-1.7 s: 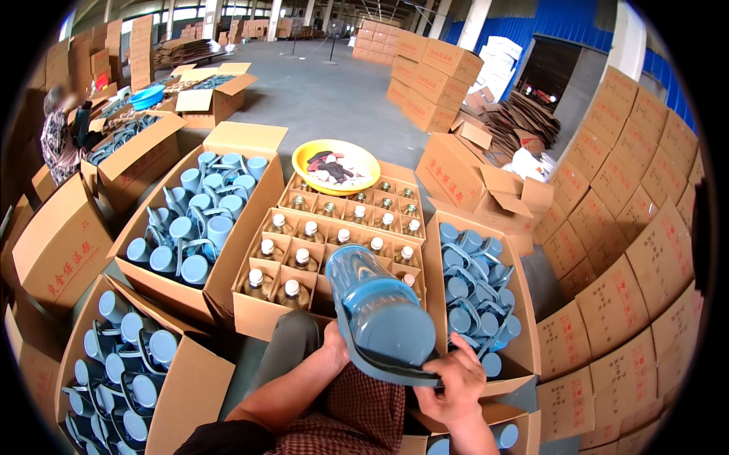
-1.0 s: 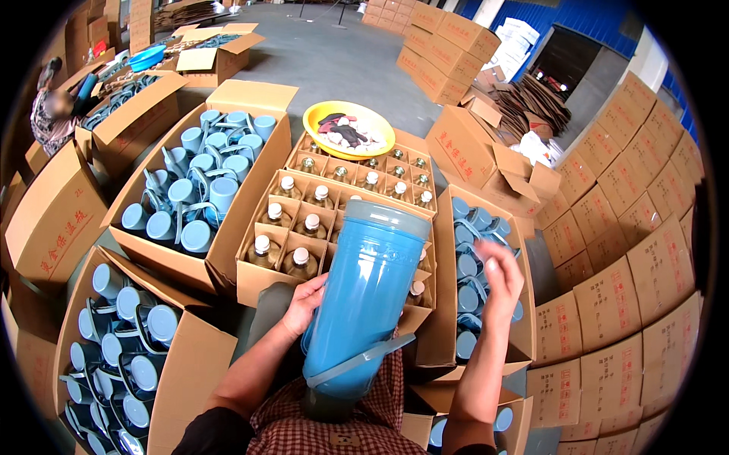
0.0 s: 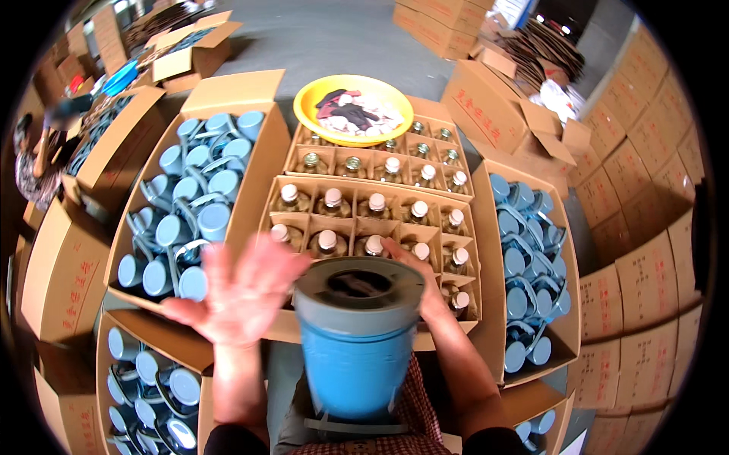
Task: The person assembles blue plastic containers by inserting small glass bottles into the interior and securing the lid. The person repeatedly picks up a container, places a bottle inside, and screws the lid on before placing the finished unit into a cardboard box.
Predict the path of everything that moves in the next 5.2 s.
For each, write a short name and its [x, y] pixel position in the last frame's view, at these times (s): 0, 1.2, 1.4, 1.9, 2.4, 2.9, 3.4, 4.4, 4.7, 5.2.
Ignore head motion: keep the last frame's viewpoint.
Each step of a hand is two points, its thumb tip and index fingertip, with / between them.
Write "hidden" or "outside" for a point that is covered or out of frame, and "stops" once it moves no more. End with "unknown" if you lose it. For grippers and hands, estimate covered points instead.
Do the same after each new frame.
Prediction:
blue plastic thermos shell: [357, 350] [366, 357] [366, 357] [366, 357] [366, 357] [367, 367] [374, 374] [373, 371] [370, 366] [382, 371]
gray round screw cap: [359, 287] [336, 235] [334, 218] [242, 261] [259, 233] [362, 285] [374, 305] [378, 289] [365, 295] [396, 293]
silvery glass bottle liner: [418, 255] [421, 236] [406, 199] [379, 212] [364, 313] hidden hidden hidden hidden hidden
left hand: [178, 297]/[254, 223] [337, 246]/[357, 248] [343, 225]/[371, 221] [305, 196]/[335, 188] [241, 229]/[270, 210] [333, 345]/[343, 267] [357, 391]/[358, 315] [383, 330]/[369, 300] [333, 307]/[334, 293] [405, 331]/[389, 308]
right hand: [410, 255]/[381, 237] [434, 221]/[420, 194] [421, 214]/[390, 175] [449, 159]/[425, 128] [386, 317]/[374, 298] [436, 256]/[391, 229] [463, 342]/[421, 286] [441, 242]/[379, 238] [454, 271]/[395, 238] [453, 248]/[378, 226]

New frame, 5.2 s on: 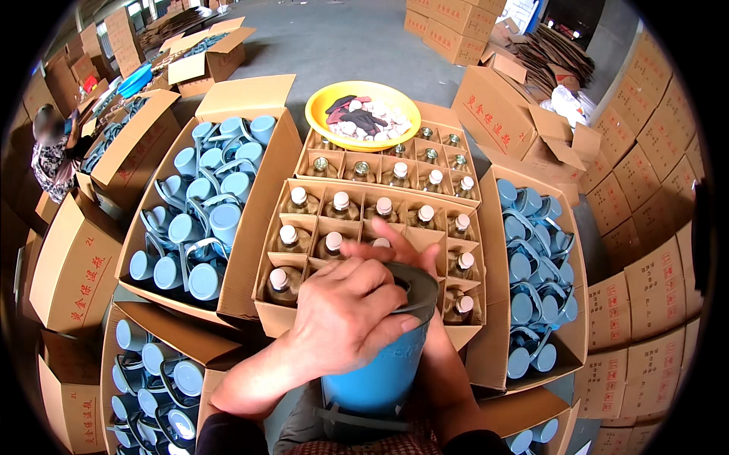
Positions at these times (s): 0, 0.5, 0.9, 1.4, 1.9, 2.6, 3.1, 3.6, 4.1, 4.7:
blue plastic thermos shell: [374, 364] [360, 358] [378, 419] outside [426, 416] [368, 369] [597, 376] [573, 349] [563, 346] [563, 346]
gray round screw cap: [393, 290] [369, 298] [390, 366] outside [483, 366] [332, 293] [590, 317] hidden hidden hidden
blue plastic thermos shell: hidden hidden hidden hidden hidden hidden [585, 386] [585, 386] [567, 307] [634, 348]
left hand: [399, 327]/[385, 303] [344, 322]/[359, 305] [350, 285]/[376, 288] [433, 328]/[453, 335] [381, 385]/[387, 366] [321, 354]/[337, 343] [436, 337]/[442, 331] [418, 341]/[425, 336] stops
right hand: [451, 248]/[379, 227] [449, 262]/[366, 275] [463, 355]/[401, 354] outside [488, 353]/[502, 324] outside [610, 415]/[602, 414] [598, 336]/[594, 345] [539, 309]/[546, 303] [610, 313]/[615, 310]

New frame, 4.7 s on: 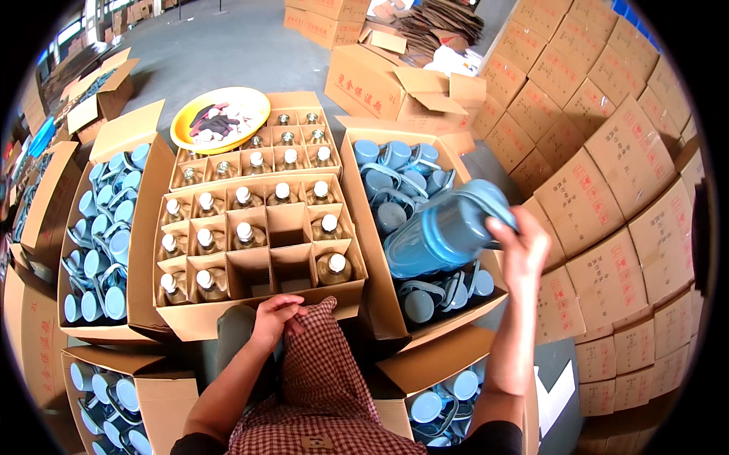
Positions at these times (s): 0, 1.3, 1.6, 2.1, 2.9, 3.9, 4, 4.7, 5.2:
blue plastic thermos shell: [444, 231] [211, 361] [257, 324] [207, 304] [220, 316] [220, 316] [220, 316] [220, 316] [236, 337]
gray round screw cap: [393, 256] [232, 264] [281, 235] [200, 236] [236, 227] [135, 243] [118, 267] [184, 212] [236, 263]
silvery glass bottle liner: [328, 227] hidden hidden hidden [339, 230] [236, 183] [221, 221] [218, 270] hidden
left hand: [296, 306]/[303, 300] [247, 291]/[263, 294] [256, 289]/[268, 284] [242, 286]/[255, 279] [207, 223]/[228, 215] [179, 195]/[210, 168] [160, 241]/[192, 221] [156, 263]/[167, 211] [223, 355]/[225, 273]
right hand: [491, 227]/[500, 224] [236, 263]/[236, 210] [217, 242]/[213, 182] [212, 214]/[205, 208] [338, 239]/[333, 221] [282, 131]/[269, 97] [266, 202]/[231, 164] [276, 188]/[259, 183] [300, 297]/[289, 247]

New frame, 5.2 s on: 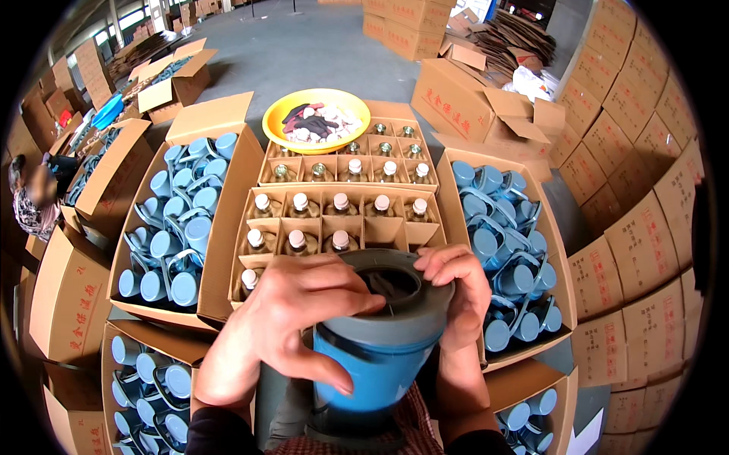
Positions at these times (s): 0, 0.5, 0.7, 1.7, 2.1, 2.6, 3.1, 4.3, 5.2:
blue plastic thermos shell: [374, 364] [360, 364] [353, 373] [348, 355] [353, 366] [386, 394] [385, 338] [498, 287] [554, 283]
gray round screw cap: [385, 290] [366, 290] [347, 288] [345, 279] [355, 303] [414, 368] [401, 268] [428, 236] [500, 302]
left hand: [359, 383]/[374, 299] [370, 339]/[348, 312] [366, 341]/[337, 309] [357, 306]/[329, 296] [274, 280]/[324, 271] [384, 324]/[400, 325] [340, 327]/[351, 325] [371, 310]/[387, 307] [379, 328]/[387, 331]
right hand: [457, 330]/[428, 275] [433, 299]/[400, 281] [419, 286]/[386, 281] [405, 233]/[349, 246] [436, 305]/[382, 308] [413, 366]/[438, 347] [464, 351]/[457, 317] [574, 352]/[574, 341] [604, 252]/[606, 249]

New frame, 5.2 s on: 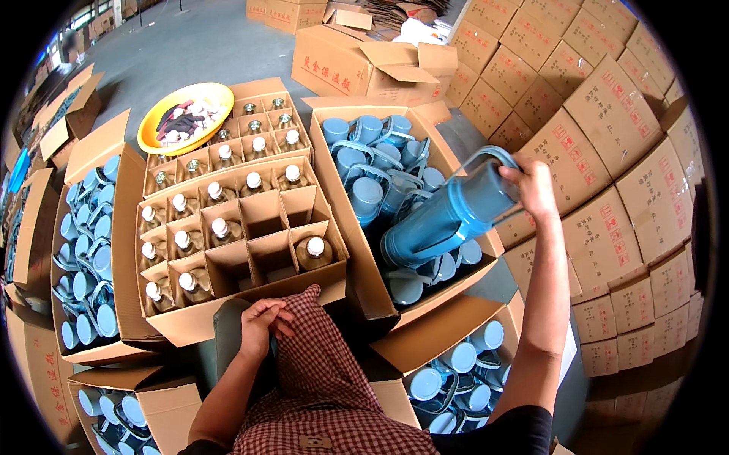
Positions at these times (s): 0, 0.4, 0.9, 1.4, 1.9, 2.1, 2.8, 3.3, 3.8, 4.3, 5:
blue plastic thermos shell: [450, 216] [412, 198] [415, 233] [377, 228] stops
blue plastic thermos shell: hidden hidden hidden [416, 222] [416, 222] [425, 232] [261, 251] [204, 311] [260, 309] [194, 328] [164, 315]
gray round screw cap: hidden hidden hidden hidden hidden hidden [172, 232] [160, 230] [242, 220] [177, 265] [155, 252]
left hand: [273, 305]/[283, 307] [275, 307]/[284, 306] [276, 308]/[285, 307] [275, 308]/[286, 309] [278, 307]/[288, 308] [280, 306]/[290, 307] [219, 262]/[229, 250] [185, 295]/[191, 287] [251, 295]/[254, 280] [158, 255]/[185, 242] [123, 268]/[130, 234]
right hand: [500, 172]/[504, 168] [459, 173]/[460, 162] [466, 198]/[465, 195] [391, 234]/[380, 230] [422, 225]/[426, 206] [421, 226]/[430, 220] [470, 260]/[451, 252] [337, 362]/[333, 363] [238, 252]/[235, 212] [160, 265]/[177, 258] [169, 195]/[157, 191]

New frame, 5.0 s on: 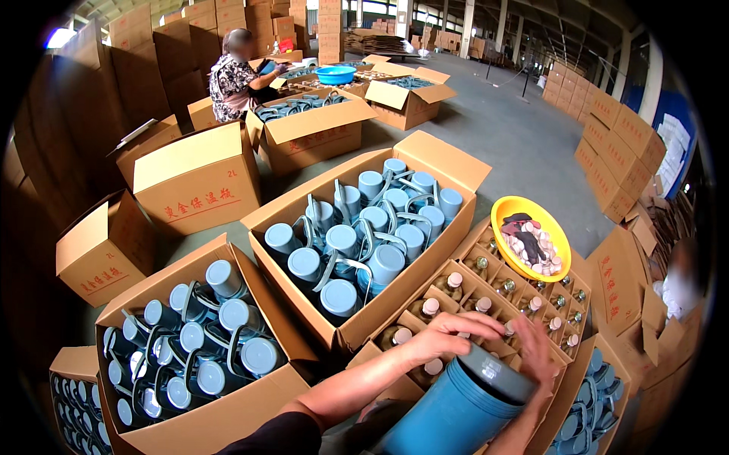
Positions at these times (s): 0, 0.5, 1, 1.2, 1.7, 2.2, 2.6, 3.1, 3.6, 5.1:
blue plastic thermos shell: [453, 415] [456, 418] [456, 418] [456, 418] [456, 418] [456, 418] [456, 418] [456, 418] [456, 418] outside
gray round screw cap: [497, 371] [477, 320] [453, 329] [445, 328] [445, 341] [475, 346] [526, 297] [492, 379] [513, 312] [534, 439]
silvery glass bottle liner: [511, 438] [511, 438] [511, 438] [509, 435] [505, 431] [562, 424] [601, 362] [585, 420] [531, 435] hidden
left hand: [471, 353]/[497, 335] [468, 294]/[474, 293] [429, 312]/[443, 319] [422, 320]/[443, 334] [413, 338]/[423, 352] [455, 354]/[464, 360] [548, 308]/[573, 323] [527, 398]/[544, 397] [492, 294]/[496, 279] outside/[525, 445]
right hand: [548, 353]/[530, 324] [501, 410]/[508, 403] [486, 426]/[503, 407] [501, 421]/[513, 410] [496, 433]/[511, 422] [560, 418]/[584, 394] [557, 416]/[571, 381] [589, 416]/[593, 367] [518, 434]/[536, 422] outside/[547, 450]

